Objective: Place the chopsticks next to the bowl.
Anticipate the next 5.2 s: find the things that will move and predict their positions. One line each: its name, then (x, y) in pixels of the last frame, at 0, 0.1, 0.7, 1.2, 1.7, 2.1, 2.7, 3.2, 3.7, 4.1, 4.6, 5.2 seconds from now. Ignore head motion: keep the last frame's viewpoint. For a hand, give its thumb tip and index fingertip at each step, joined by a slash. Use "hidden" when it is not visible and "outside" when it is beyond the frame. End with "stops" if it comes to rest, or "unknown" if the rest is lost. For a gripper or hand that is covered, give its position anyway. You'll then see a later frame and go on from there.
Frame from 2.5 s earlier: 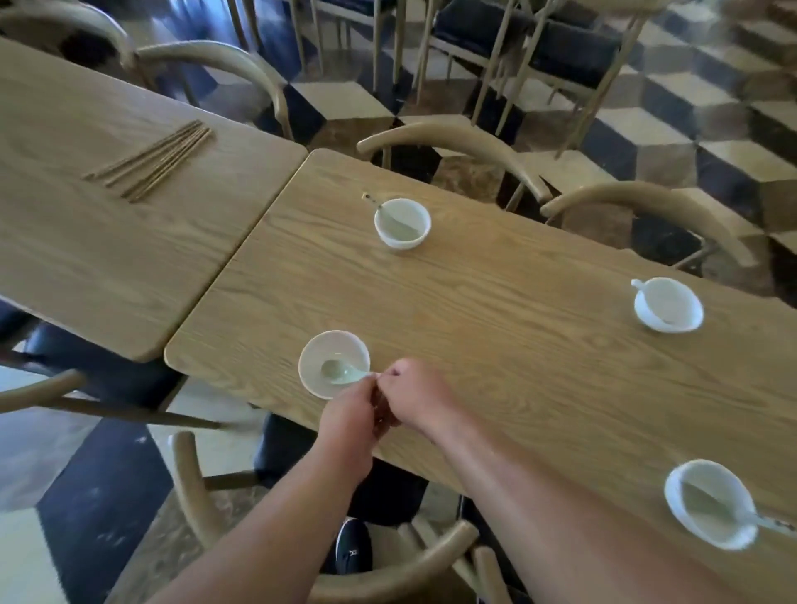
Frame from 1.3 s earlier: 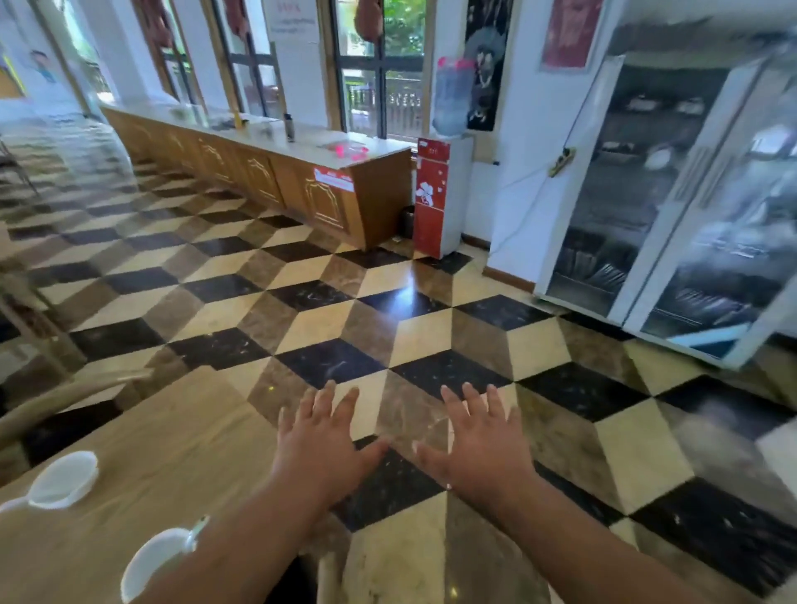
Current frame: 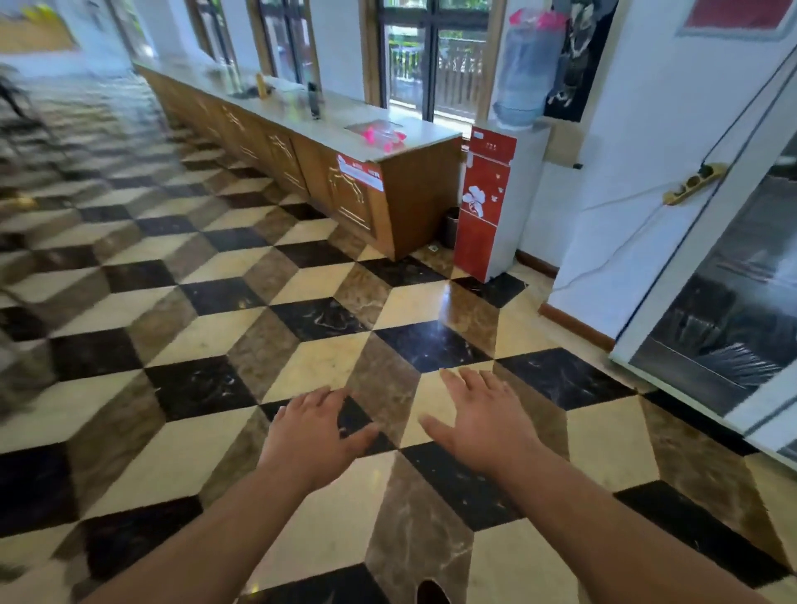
left hand: (379, 416)/(343, 383) (350, 385)/(315, 361) (150, 343)/(113, 356) outside outside outside outside unknown
right hand: (421, 407)/(443, 367) (389, 367)/(408, 335) (174, 316)/(186, 300) outside/(6, 278) outside outside outside outside unknown

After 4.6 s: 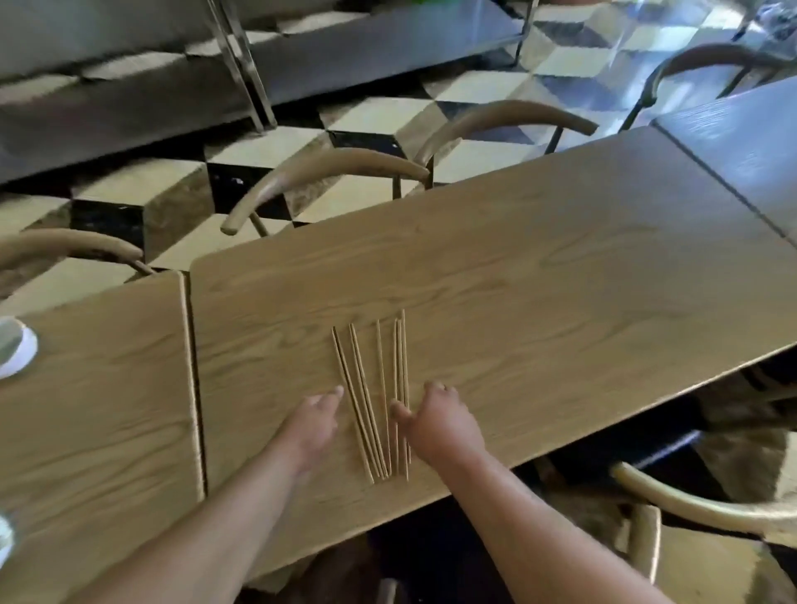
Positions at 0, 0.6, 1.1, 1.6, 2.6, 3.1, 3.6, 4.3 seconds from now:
bundle of wooden chopsticks: (376, 399) (369, 382) (233, 445) outside outside outside outside outside
pair of wooden chopsticks: hidden hidden hidden hidden (106, 489) (94, 506) stops
left hand: (341, 391)/(337, 401) (376, 388)/(384, 417) (220, 435)/(247, 451) outside outside outside outside outside
right hand: (391, 404)/(429, 388) (390, 401)/(397, 385) (210, 467)/(209, 484) outside (62, 560)/(84, 546) outside outside outside

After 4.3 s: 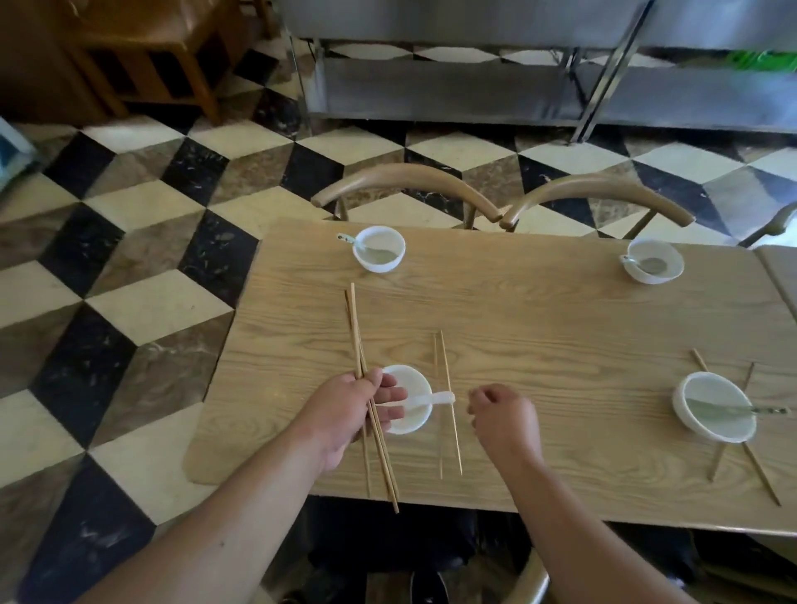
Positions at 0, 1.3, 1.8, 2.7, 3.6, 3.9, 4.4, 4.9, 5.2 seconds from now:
bundle of wooden chopsticks: (370, 396) outside (68, 43) (313, 5) (438, 70) (348, 118) (383, 198) (427, 215) (550, 196)
pair of wooden chopsticks: hidden hidden hidden hidden hidden hidden (329, 275) (341, 294) (341, 294)
left hand: (374, 369)/(392, 384) outside (63, 37)/(66, 44) (310, 6)/(308, 10) (437, 71)/(429, 69) (350, 117)/(343, 111) (380, 201)/(375, 197) (424, 216)/(419, 209) (546, 194)/(538, 191)
right hand: (479, 396)/(469, 404) outside (64, 55)/(57, 63) (304, 12)/(300, 12) (430, 66)/(437, 68) (351, 114)/(363, 120) (330, 235)/(333, 232) (315, 230)/(326, 225) (537, 176)/(538, 177)

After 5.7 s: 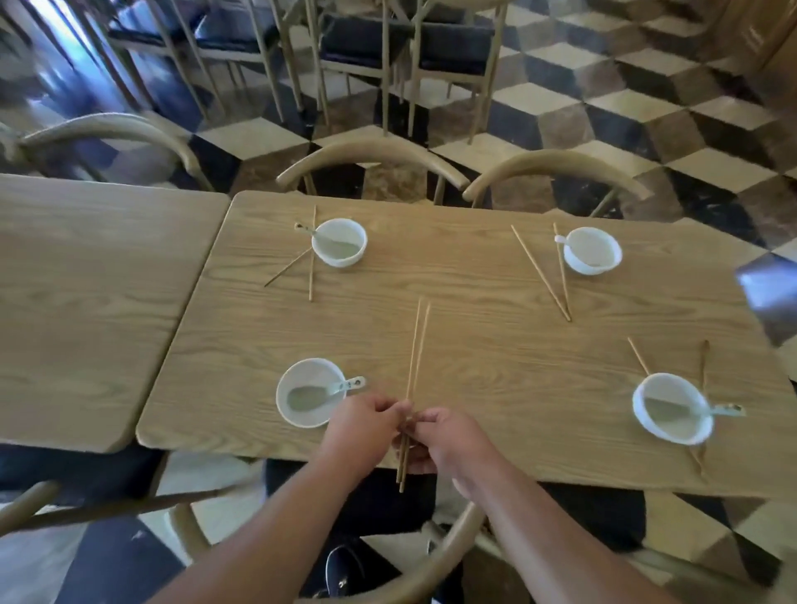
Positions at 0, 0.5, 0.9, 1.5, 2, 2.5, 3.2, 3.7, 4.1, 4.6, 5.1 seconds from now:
bundle of wooden chopsticks: (412, 394) (382, 378) (393, 376) (422, 378) (396, 382) (376, 377) stops
left hand: (405, 402)/(410, 420) (376, 428)/(372, 409) (377, 428)/(377, 419) (389, 427)/(382, 421) (375, 427)/(371, 422) (373, 425)/(378, 428) (371, 430)/(378, 433) (369, 430)/(377, 432) (362, 428)/(369, 434) stops
right hand: (400, 419)/(396, 435) (376, 405)/(386, 418) (388, 393)/(395, 391) (417, 391)/(429, 392) (397, 388)/(410, 393) (381, 415)/(385, 422) stops

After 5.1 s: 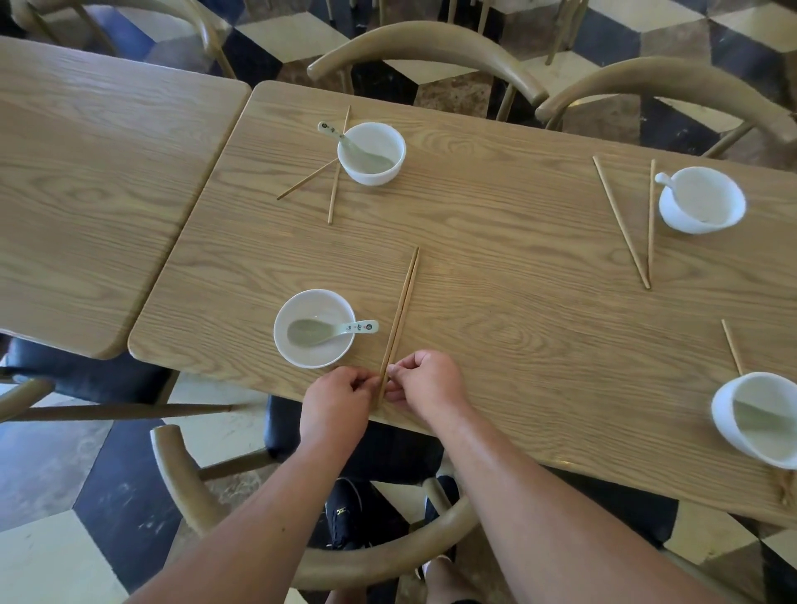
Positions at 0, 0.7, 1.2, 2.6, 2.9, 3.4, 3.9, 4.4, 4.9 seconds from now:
pair of wooden chopsticks: (740, 367) (740, 367) (740, 367) (740, 367) (740, 367) (740, 367) (740, 367) outside outside
pale green ceramic spoon: (331, 330) (337, 331) (349, 327) (349, 327) (349, 327) (349, 327) (349, 327) hidden hidden
small white bowl: (314, 329) (326, 326) (335, 322) (335, 322) (335, 322) (335, 322) (335, 322) hidden hidden
small white bowl: (757, 418) (757, 418) (757, 418) (757, 418) (757, 418) (757, 418) (716, 407) stops
left hand: (374, 376)/(379, 378) (293, 342)/(288, 318) (330, 388)/(330, 385) (384, 399)/(386, 405) (540, 420)/(535, 433) (736, 426)/(695, 393) (685, 421)/(679, 388) (765, 497)/(751, 506) (783, 478)/(784, 492)
right hand: (393, 368)/(393, 376) (366, 323)/(358, 328) (419, 351)/(407, 356) (418, 373)/(413, 391) (585, 409)/(579, 431) outside (784, 421)/(770, 417) outside outside

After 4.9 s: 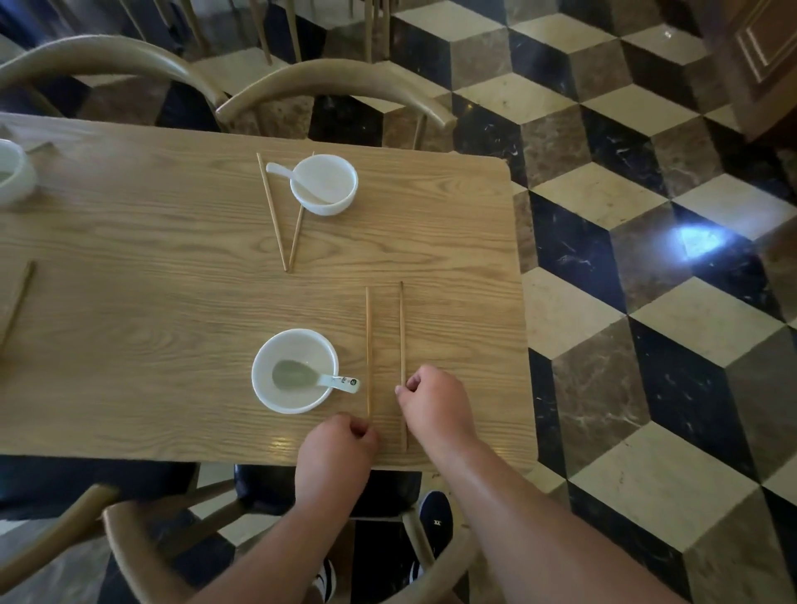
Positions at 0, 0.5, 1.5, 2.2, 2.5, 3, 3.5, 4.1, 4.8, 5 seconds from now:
pair of wooden chopsticks: (386, 364) (388, 363) (408, 371) (373, 364) (369, 366) (366, 364) (364, 365) (372, 368) hidden hidden
left hand: (372, 426)/(371, 438) (372, 431)/(366, 439) (372, 424)/(362, 440) (359, 425)/(355, 427) (357, 425)/(356, 429) (358, 423)/(356, 430) (357, 423)/(357, 427) (392, 447)/(376, 439) outside/(728, 295) outside
right hand: (401, 383)/(411, 392) (413, 387)/(420, 396) (455, 363)/(445, 346) (368, 397)/(376, 402) (370, 402)/(372, 407) (371, 405)/(373, 410) (369, 405)/(371, 410) (439, 389)/(436, 391) outside outside

